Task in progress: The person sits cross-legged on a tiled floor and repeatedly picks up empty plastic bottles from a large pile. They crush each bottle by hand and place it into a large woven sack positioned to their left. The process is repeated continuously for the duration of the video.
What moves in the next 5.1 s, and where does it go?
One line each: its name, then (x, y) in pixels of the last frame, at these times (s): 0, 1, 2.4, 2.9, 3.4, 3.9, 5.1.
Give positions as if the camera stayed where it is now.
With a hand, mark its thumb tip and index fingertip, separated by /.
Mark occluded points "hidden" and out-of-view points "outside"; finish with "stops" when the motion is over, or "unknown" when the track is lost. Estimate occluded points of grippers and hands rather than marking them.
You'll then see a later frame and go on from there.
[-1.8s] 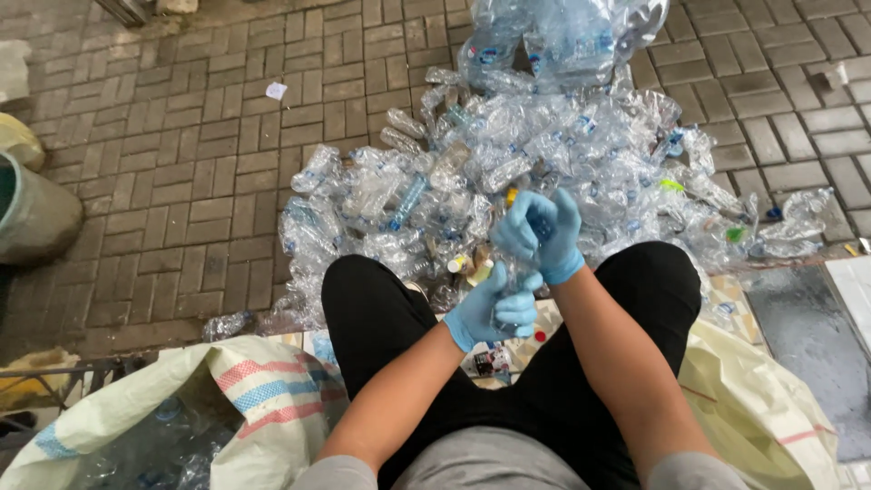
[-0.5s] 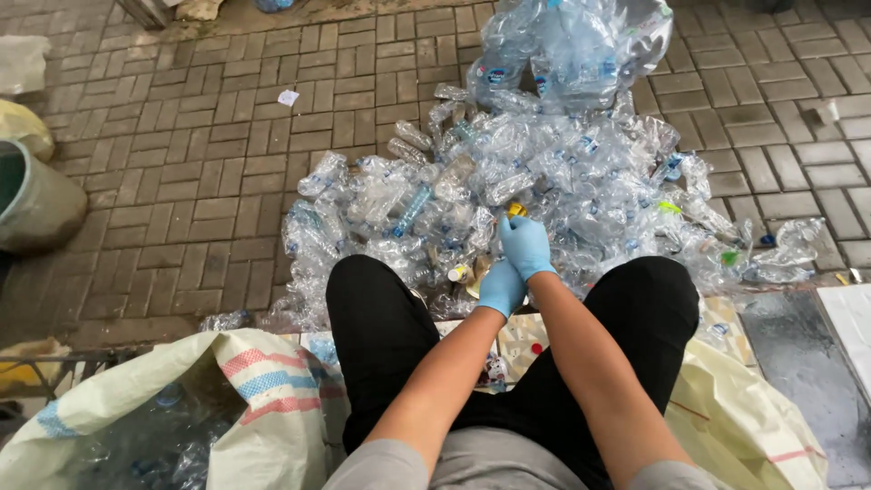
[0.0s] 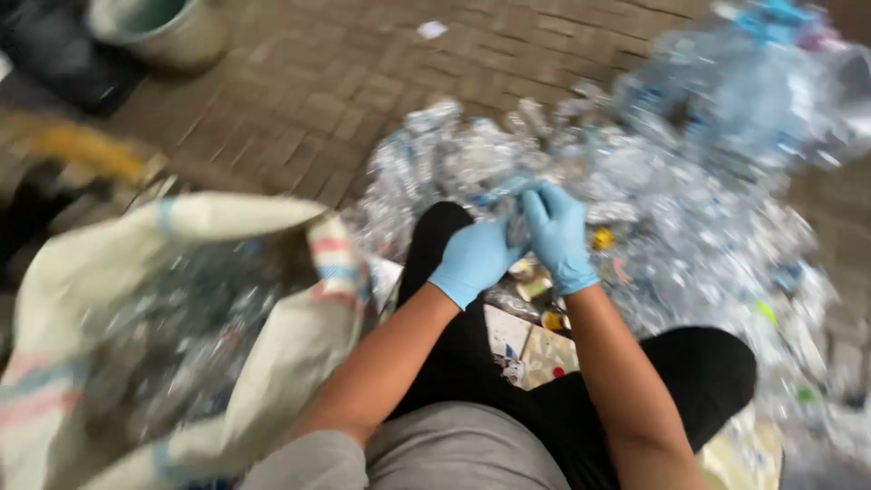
black and silver drink can: (510, 367) hidden (515, 337) (544, 299) (622, 245) (607, 261) (598, 272)
left hand: (520, 246)/(507, 237) (132, 369)/(63, 334) (585, 272)/(596, 230) (548, 292)/(578, 257) (582, 285)/(588, 263) (582, 274)/(579, 266) (593, 285)/(598, 236)
right hand: (531, 196)/(520, 198) (255, 251)/(228, 223) (516, 364)/(526, 348) (525, 325)/(533, 314) (595, 276)/(614, 239) (580, 264)/(604, 239) (574, 269)/(596, 250)

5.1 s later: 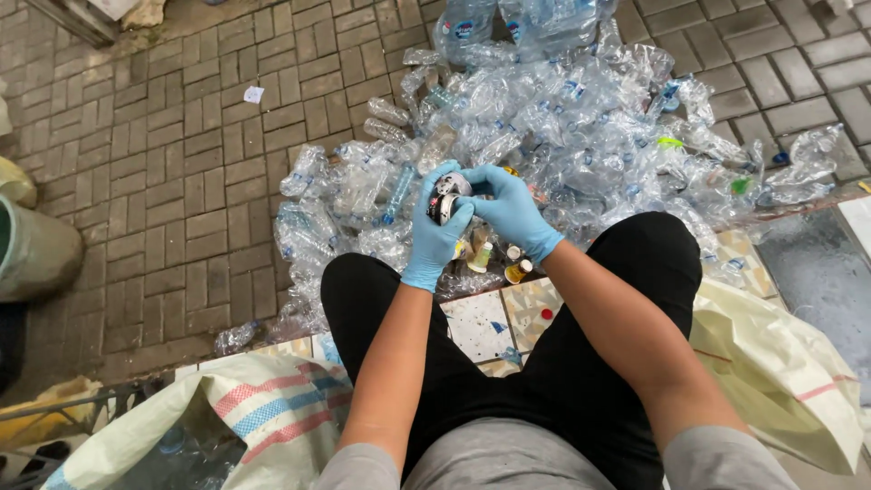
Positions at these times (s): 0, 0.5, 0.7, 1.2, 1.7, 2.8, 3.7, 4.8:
black and silver drink can: (448, 199) (454, 188) (460, 198) (454, 209) (447, 206) (140, 446) outside hidden
left hand: (475, 208)/(450, 165) (474, 204)/(443, 159) (480, 214)/(442, 160) (475, 218)/(448, 179) (473, 208)/(446, 178) (248, 397)/(107, 401) (282, 317)/(207, 280) (481, 213)/(461, 159)
right hand: (457, 205)/(464, 177) (454, 215)/(463, 148) (449, 243)/(461, 151) (451, 239)/(447, 175) (453, 234)/(448, 178) (231, 427)/(139, 386) (341, 254)/(307, 220) (572, 219)/(581, 210)

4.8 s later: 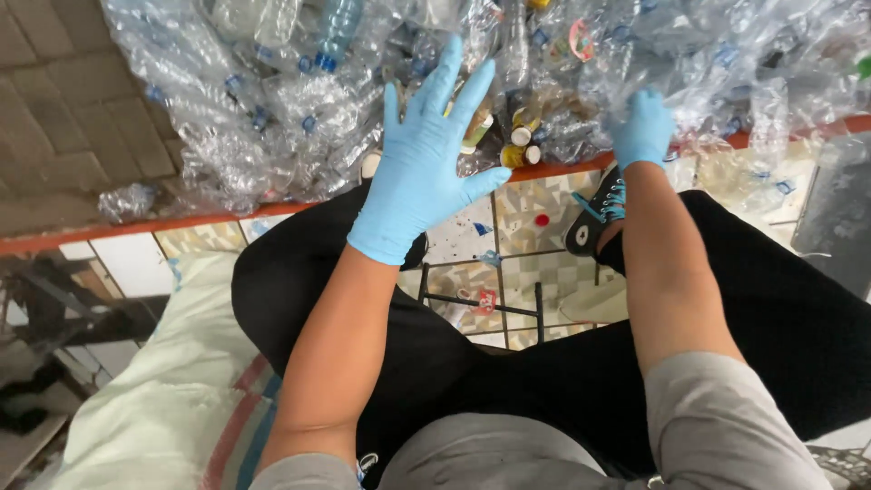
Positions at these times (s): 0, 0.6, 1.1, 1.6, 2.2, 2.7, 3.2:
clear plastic bottle with blue neck ring: (629, 93) (562, 129) (481, 279) (504, 312) (545, 303) (551, 300) (539, 289)
left hand: (507, 172)/(491, 63) (534, 189)/(514, 139) (482, 224)/(467, 199) (488, 295)/(512, 285) (493, 317)/(551, 314) (510, 319)/(555, 298) (527, 303)/(545, 292)
right hand: (609, 118)/(628, 107) (551, 168)/(568, 147) (486, 338)/(470, 321) (512, 319)/(529, 298) (627, 263)/(543, 223) (586, 273)/(550, 255) (558, 269)/(519, 238)

